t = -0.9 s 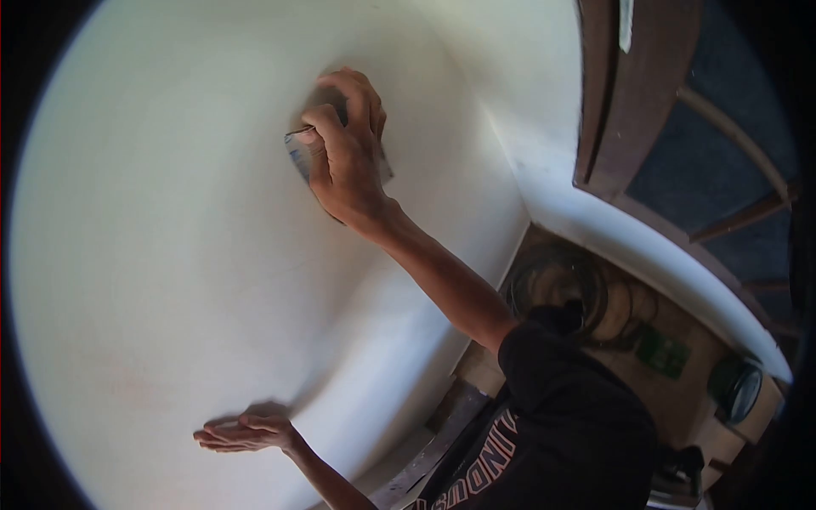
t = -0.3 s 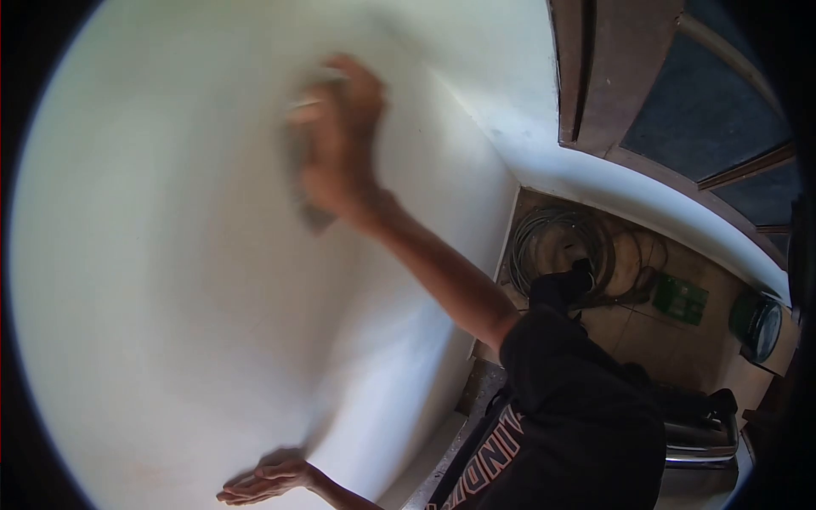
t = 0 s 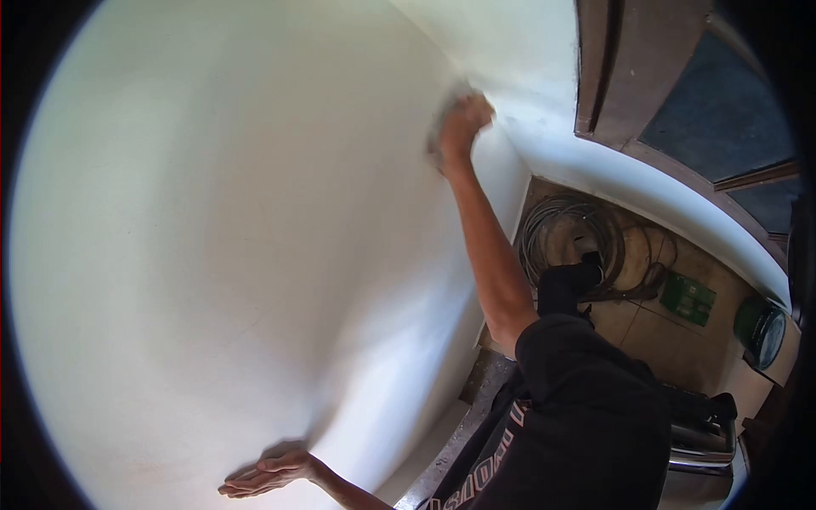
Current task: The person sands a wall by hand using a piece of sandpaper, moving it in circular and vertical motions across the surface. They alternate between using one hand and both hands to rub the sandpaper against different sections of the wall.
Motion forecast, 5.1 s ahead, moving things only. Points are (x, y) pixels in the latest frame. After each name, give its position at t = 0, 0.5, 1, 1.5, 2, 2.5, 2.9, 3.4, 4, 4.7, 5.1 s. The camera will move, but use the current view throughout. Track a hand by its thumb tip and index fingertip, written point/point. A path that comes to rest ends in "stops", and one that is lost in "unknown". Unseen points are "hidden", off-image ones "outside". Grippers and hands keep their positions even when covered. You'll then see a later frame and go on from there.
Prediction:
piece of sandpaper: (446, 127) (479, 132) (478, 134) (483, 122) (465, 101) (450, 126) (460, 138) (449, 139) (479, 136) (460, 162) (481, 168)
left hand: (260, 470)/(224, 480) (263, 469)/(224, 480) (262, 470)/(225, 479) (262, 467)/(226, 477) (258, 469)/(225, 480) (257, 467)/(224, 479) (254, 464)/(223, 478) (256, 470)/(225, 483) (260, 464)/(226, 478) (286, 436)/(264, 448) (361, 412)/(326, 432)
right hand: (450, 99)/(460, 88) (489, 121)/(495, 123) (473, 122)/(486, 119) (462, 118)/(460, 119) (447, 122)/(453, 98) (428, 147)/(436, 115) (437, 154)/(452, 133) (437, 175)/(435, 140) (463, 152)/(470, 130) (461, 196)/(461, 170) (472, 189)/(469, 167)

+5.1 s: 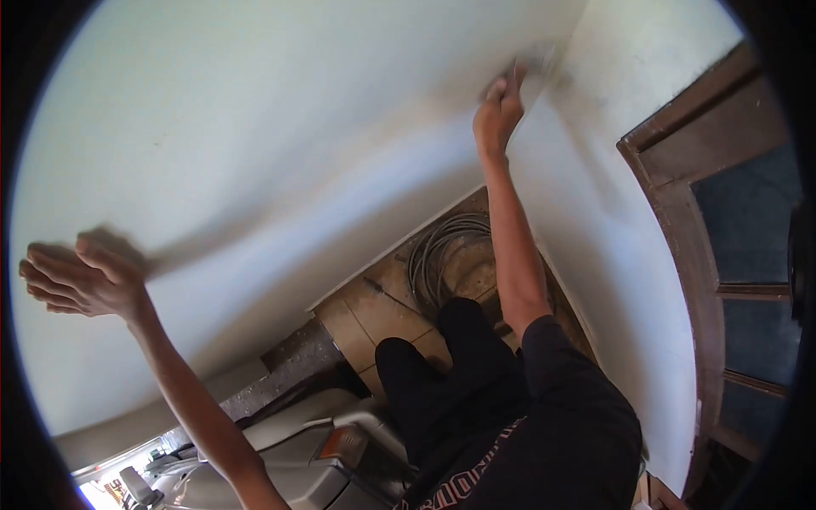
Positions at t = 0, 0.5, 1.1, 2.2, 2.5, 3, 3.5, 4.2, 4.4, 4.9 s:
piece of sandpaper: (528, 70) (503, 90) (423, 139) (347, 200) (378, 159) (315, 211) (328, 205) (402, 131) (353, 157) (340, 165)
left hand: (81, 241)/(29, 244) (80, 246)/(31, 255) (80, 254)/(53, 264) (93, 250)/(62, 262) (99, 244)/(45, 260) (94, 241)/(38, 255) unknown
right hand: (498, 80)/(514, 61) (483, 90)/(499, 81) (387, 167)/(413, 145) (332, 208)/(365, 190) (321, 191)/(368, 174) (313, 165)/(370, 146) (349, 147)/(390, 139) (421, 112)/(442, 122) (354, 132)/(396, 138) (324, 165)/(328, 163)

